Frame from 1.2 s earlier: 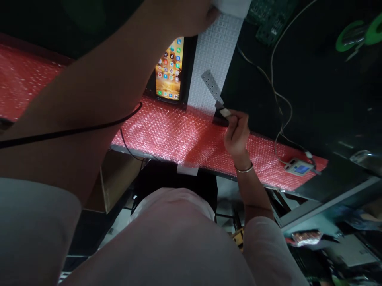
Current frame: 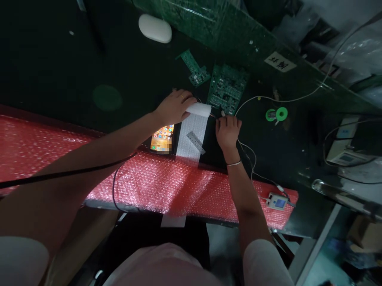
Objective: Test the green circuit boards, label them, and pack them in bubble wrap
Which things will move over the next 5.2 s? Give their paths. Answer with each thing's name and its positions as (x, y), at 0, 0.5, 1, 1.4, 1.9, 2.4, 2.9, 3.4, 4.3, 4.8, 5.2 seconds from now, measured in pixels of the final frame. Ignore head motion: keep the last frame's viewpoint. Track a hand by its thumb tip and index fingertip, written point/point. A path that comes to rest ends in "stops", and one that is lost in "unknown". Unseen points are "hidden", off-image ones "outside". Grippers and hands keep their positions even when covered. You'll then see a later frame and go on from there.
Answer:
white label roll: (199, 110) (204, 112) (199, 111) (199, 95) (198, 94) (203, 96) (206, 68) (207, 56) stops
small blade with pale handle: (223, 114) (256, 99) (285, 111) (300, 139) (228, 102) (216, 116) (225, 105) (209, 108) (205, 140) (212, 146) (232, 145)
short metal ruler: (196, 142) (196, 142) (196, 142) (196, 142) (196, 142) (196, 142) (196, 142) (196, 142) (196, 140) (202, 141) (223, 141)
small narrow green circuit board: (194, 68) (194, 68) (194, 68) (194, 68) (193, 63) (165, 51) stops
large green circuit board: (227, 90) (231, 90) (236, 92) stops
thin test lead wire: (245, 145) (255, 138) (254, 118) (266, 136) stops
left hand: (188, 112)/(197, 101) (192, 117)/(200, 105) (189, 113)/(195, 103) (191, 100)/(198, 85) (192, 73)/(196, 69) (197, 102)/(206, 85) (200, 76)/(204, 58) (199, 94)/(205, 87) (197, 110)/(198, 110) (195, 115)/(208, 103) (196, 116)/(206, 104)
right hand: (219, 119)/(220, 121) (238, 110)/(236, 110) (275, 119)/(269, 113) (279, 136)/(281, 136) (218, 114)/(216, 108) (206, 125)/(206, 120) (214, 113)/(217, 108) (210, 115)/(209, 108) (195, 141)/(202, 139) (203, 146)/(206, 144) (222, 144)/(228, 142)

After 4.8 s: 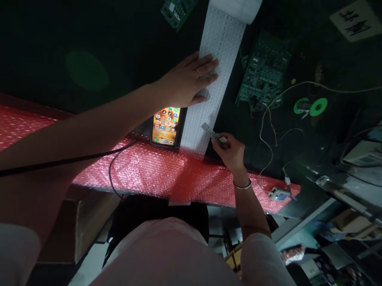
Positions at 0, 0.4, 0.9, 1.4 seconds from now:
small blade with pale handle: (223, 141) (246, 141) (248, 92) (247, 35)
short metal ruler: (210, 132) (234, 133) (243, 93) (244, 32)
left hand: (206, 102)/(225, 86) (208, 103)/(223, 87) (216, 65)/(231, 46) (220, 66)/(238, 37)
right hand: (213, 140)/(216, 136) (234, 138)/(241, 136) (240, 93)/(243, 87) (247, 37)/(248, 34)

